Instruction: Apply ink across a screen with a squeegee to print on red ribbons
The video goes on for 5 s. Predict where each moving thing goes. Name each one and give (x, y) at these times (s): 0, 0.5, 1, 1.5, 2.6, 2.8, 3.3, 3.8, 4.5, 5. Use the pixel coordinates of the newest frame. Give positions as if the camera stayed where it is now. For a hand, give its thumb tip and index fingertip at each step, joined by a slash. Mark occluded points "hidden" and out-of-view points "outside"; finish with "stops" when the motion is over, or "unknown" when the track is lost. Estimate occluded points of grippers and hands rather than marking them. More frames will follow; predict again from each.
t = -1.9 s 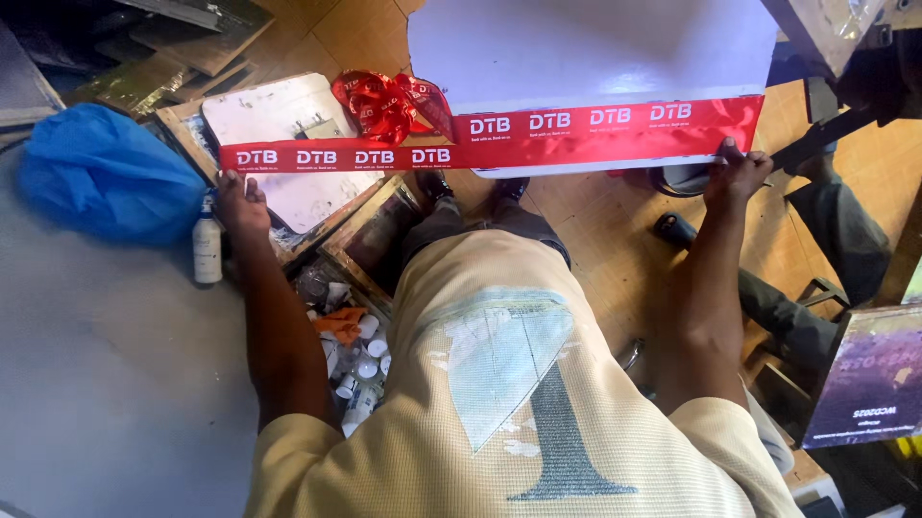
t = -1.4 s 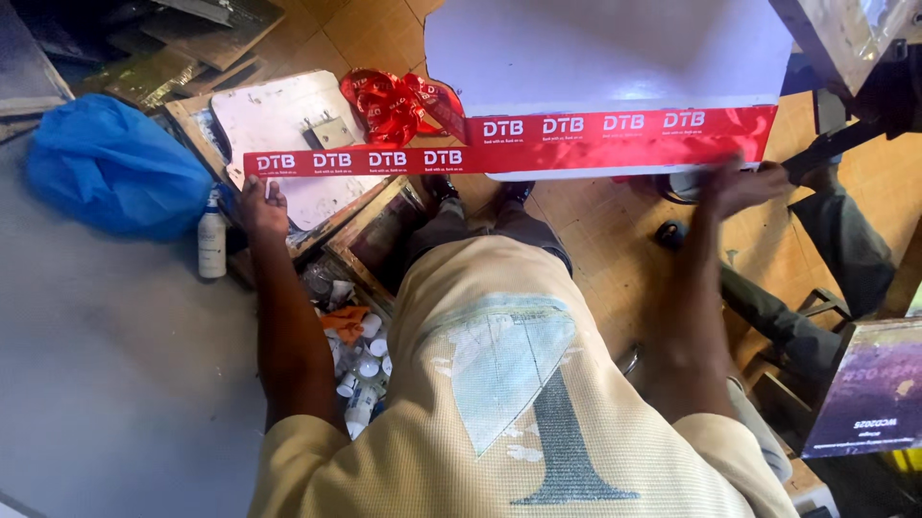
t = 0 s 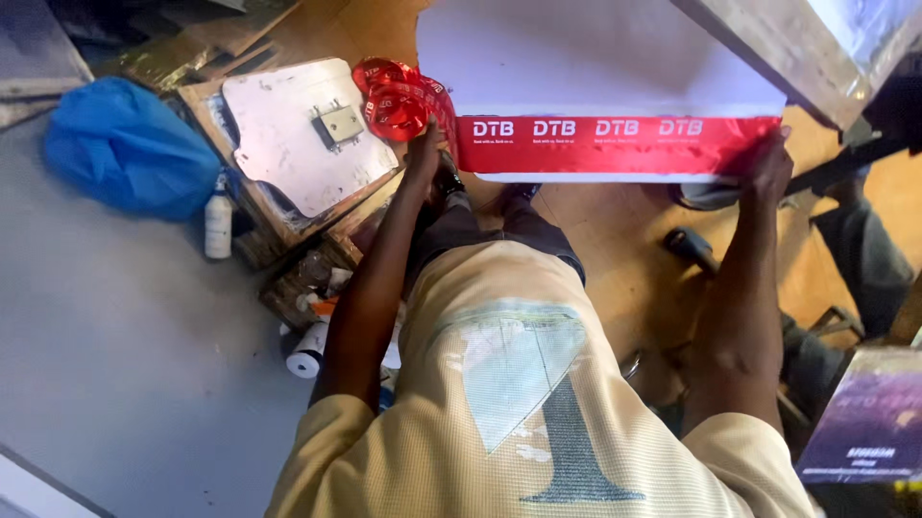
red satin DTB ribbon: (588, 129) (598, 127) (595, 132) (602, 125) (566, 147) (548, 140) (507, 129) (514, 128) stops
left hand: (431, 116)/(442, 137) (438, 111)/(462, 123) (465, 146)/(467, 149) (470, 140)/(464, 147) (316, 137)/(330, 131) (291, 153)/(297, 151) (242, 140)/(244, 142) (243, 136)/(247, 138) (252, 135)/(256, 137) (260, 137)/(259, 140)
right hand: (787, 128)/(758, 144) (800, 116)/(752, 116) (808, 129)/(817, 122) (753, 149)/(761, 154) (842, 173)/(842, 159) (807, 138)/(820, 119) (760, 126)/(775, 119) (771, 116)/(775, 133) (772, 115)/(780, 131) (766, 124)/(780, 132)

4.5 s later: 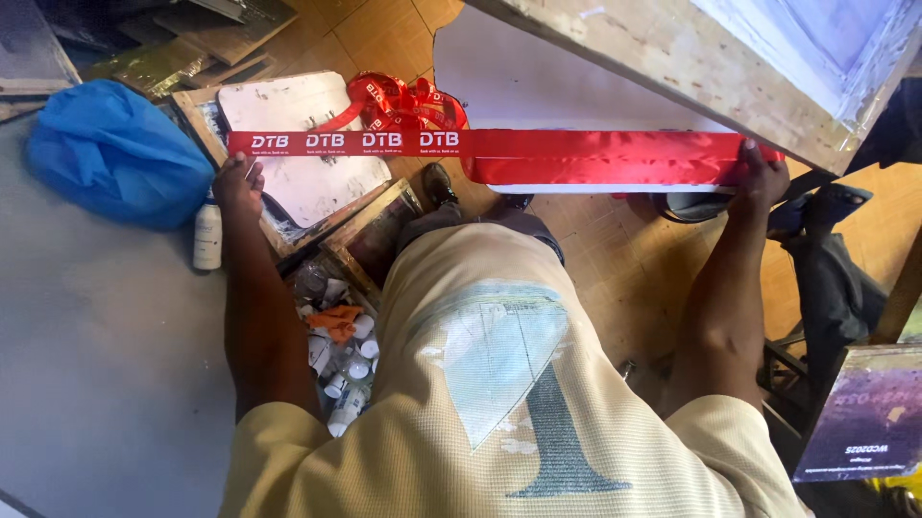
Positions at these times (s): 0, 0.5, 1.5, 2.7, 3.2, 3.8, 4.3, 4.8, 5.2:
red satin DTB ribbon: (507, 142) (500, 143) (564, 134) hidden hidden hidden hidden hidden hidden
wooden-framed printing screen: (756, 55) (756, 55) (756, 55) (713, 126) (590, 114) (578, 103) (549, 94) (557, 104) (563, 113)
small dark squeegee: hidden hidden outside (840, 64) (702, 97) (612, 83) (680, 152) (684, 165) (541, 153)
left hand: (241, 152)/(244, 154) (248, 154)/(248, 157) (477, 163)/(463, 134) (430, 263)/(424, 266) (409, 212)/(411, 208) (425, 191)/(423, 181) (415, 185)/(415, 170) (422, 183)/(421, 180) (422, 189)/(413, 168)
right hand: (746, 140)/(754, 154) (740, 147)/(753, 155) (695, 146)/(698, 152) (904, 106)/(917, 109) (703, 116)/(728, 98) (630, 95)/(616, 74) (692, 168)/(714, 150) (686, 171)/(698, 170) (557, 162)/(563, 149)

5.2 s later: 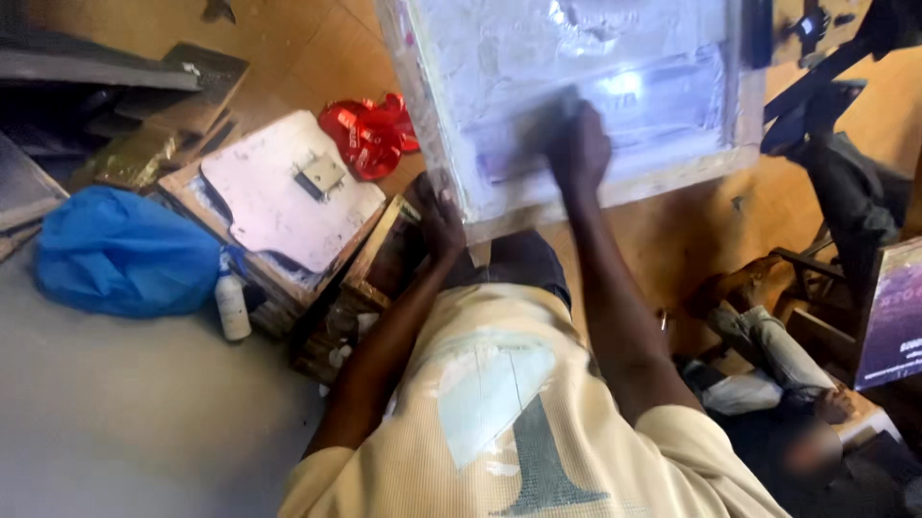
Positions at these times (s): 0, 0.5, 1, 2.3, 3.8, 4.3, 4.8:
wooden-framed printing screen: (576, 72) (573, 68) (572, 80) (574, 73) (567, 38) (582, 50) (685, 144)
small dark squeegee: (545, 124) (632, 108) (629, 120) (659, 100) outside (846, 88) (846, 88)
left hand: (444, 192)/(427, 174) (443, 187)/(431, 174) (443, 190)/(439, 176) (439, 186)/(421, 167) (436, 184)/(443, 195) (439, 203)/(438, 209) (484, 193)/(499, 219)
right hand: (572, 127)/(574, 112) (643, 121)/(639, 114) (644, 134)/(651, 128) (673, 114)/(686, 104) outside (541, 201)/(538, 195) (546, 339)/(516, 348)

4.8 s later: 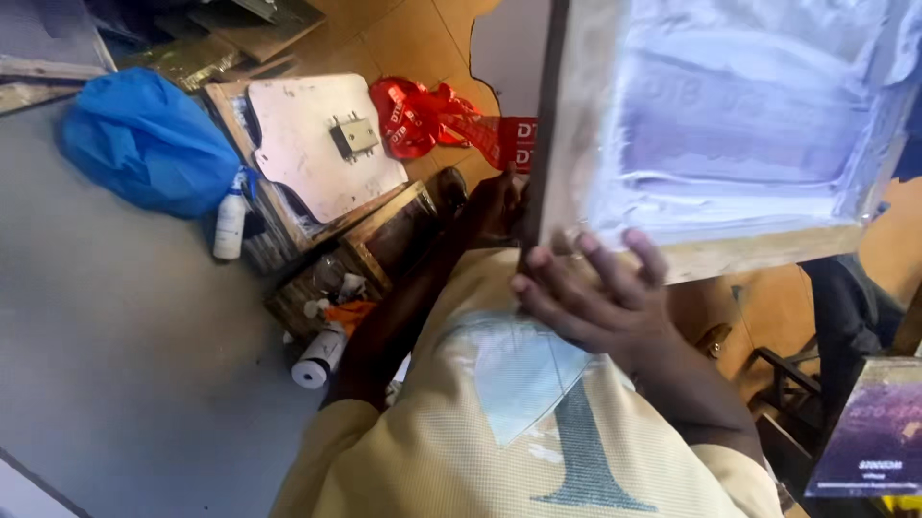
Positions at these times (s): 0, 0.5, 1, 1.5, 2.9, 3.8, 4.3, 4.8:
red satin DTB ribbon: (519, 160) (519, 160) (519, 160) (677, 168) (620, 162) (570, 165) (565, 162) (562, 165)
wooden-framed printing screen: (728, 122) (762, 97) outside stops
left hand: (513, 173)/(518, 205) (509, 171)/(523, 182) (512, 175)/(512, 190) (507, 186)/(500, 184) (371, 161)/(366, 156) (309, 168)/(311, 162) (297, 162)/(298, 160) (301, 166)/(303, 161)
right hand: (540, 280)/(511, 276) (672, 259)/(656, 262) (730, 198)/(738, 200) (818, 181)/(811, 194) (798, 181)/(793, 199) (780, 178)/(784, 185) (780, 176)/(785, 187) (790, 194)/(787, 190)

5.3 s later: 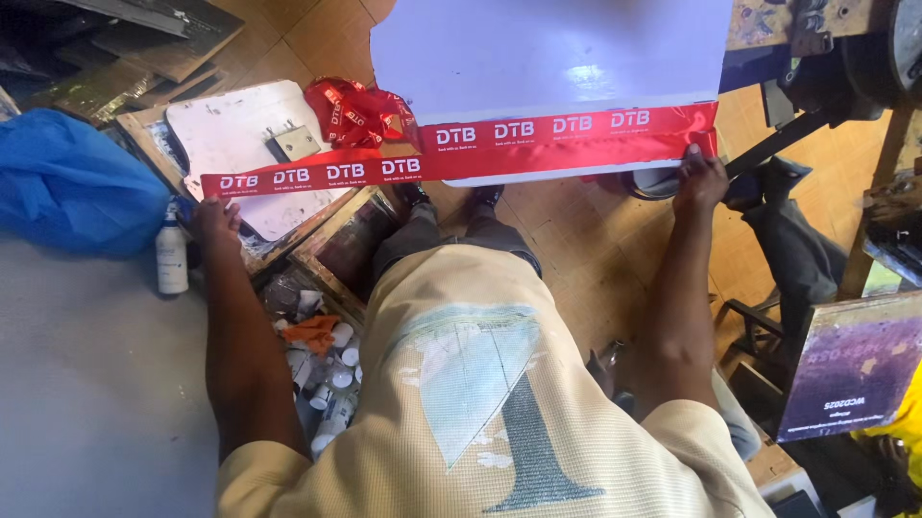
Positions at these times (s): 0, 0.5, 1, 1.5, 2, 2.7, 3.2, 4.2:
red satin DTB ribbon: (464, 164) (465, 162) (508, 160) (532, 162) stops
red satin DTB ribbon: (545, 129) (545, 129) (545, 129) (545, 129) (540, 137) (541, 132) (562, 138) (481, 142)
left hand: (216, 199)/(214, 194) (207, 186)/(218, 182) (400, 177)/(391, 162) (425, 191)/(424, 169) (387, 131)/(405, 134) (420, 161)/(418, 159) (426, 149)/(426, 150) (231, 181)/(236, 176)
right hand: (693, 139)/(700, 157) (690, 140)/(705, 157) (538, 162)/(549, 168) (625, 166)/(654, 146) (726, 112)/(681, 114) (735, 115)/(741, 110) (738, 156)/(759, 149) (710, 120)/(716, 136)

